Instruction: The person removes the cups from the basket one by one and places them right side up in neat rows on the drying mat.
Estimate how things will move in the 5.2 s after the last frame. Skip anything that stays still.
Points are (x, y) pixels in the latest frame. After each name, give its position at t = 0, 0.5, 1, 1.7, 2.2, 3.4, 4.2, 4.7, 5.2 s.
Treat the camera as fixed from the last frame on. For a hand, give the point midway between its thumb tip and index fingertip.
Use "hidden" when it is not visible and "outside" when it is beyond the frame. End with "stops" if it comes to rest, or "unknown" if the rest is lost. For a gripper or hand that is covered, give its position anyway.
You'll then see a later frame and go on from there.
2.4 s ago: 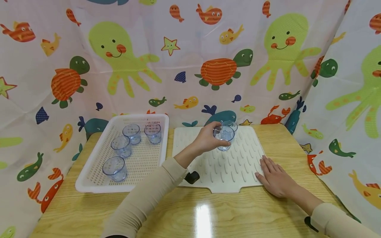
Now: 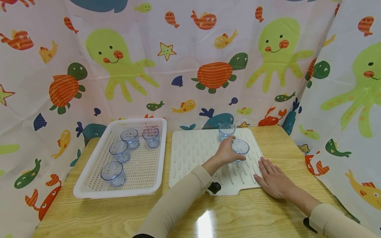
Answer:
left hand: (241, 146) (236, 148) (232, 150) (219, 151) (205, 151) (163, 148) (129, 154) (116, 155) (109, 160)

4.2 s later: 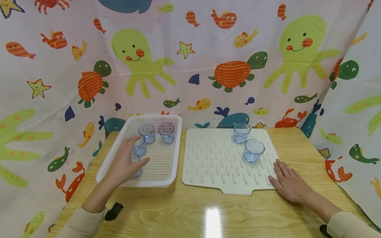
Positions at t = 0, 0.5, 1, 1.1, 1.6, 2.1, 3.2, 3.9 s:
left hand: (147, 147) (135, 148) (128, 152) (128, 153) (132, 155) (135, 156) (136, 158) (139, 154)

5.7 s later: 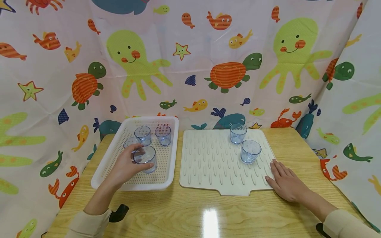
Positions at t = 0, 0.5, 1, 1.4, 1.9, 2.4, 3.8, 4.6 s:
clear blue cup: (145, 159) (149, 158) (156, 156) (159, 155) (163, 149) (173, 147) (187, 146) (199, 144)
left hand: (151, 153) (155, 152) (161, 152) (165, 150) (169, 145) (178, 143) (193, 142) (205, 140)

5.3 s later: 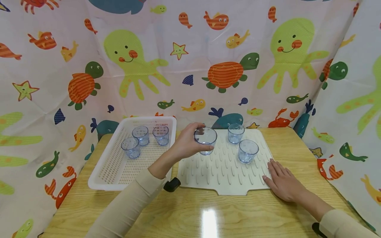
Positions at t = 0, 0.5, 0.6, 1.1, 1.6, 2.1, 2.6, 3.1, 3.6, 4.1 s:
clear blue cup: (205, 140) (208, 137) (209, 136) (210, 131) (214, 128) (215, 127) (214, 125) (213, 128) (215, 133) (216, 133)
left hand: (211, 136) (213, 133) (213, 132) (215, 126) (217, 124) (218, 123) (217, 121) (216, 123) (218, 127) (218, 129)

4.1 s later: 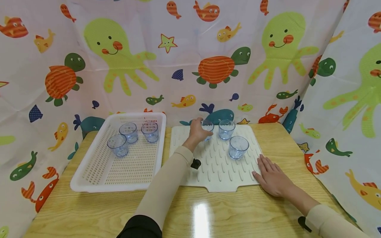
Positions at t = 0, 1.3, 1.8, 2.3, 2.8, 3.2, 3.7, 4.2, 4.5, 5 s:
left hand: (209, 125) (208, 123) (208, 120) (211, 118) (208, 119) (201, 120) (192, 122) (182, 124) (174, 125) (156, 124)

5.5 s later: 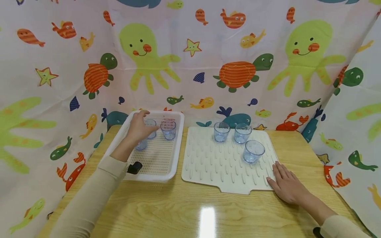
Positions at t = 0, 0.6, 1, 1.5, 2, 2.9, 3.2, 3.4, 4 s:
clear blue cup: (141, 143) (141, 143) (141, 143) (139, 139) (139, 140) (139, 135) (140, 133) (140, 133) (147, 129)
left hand: (156, 120) (146, 125) (143, 129) (142, 134) (142, 135) (141, 130) (141, 127) (142, 126) (149, 124)

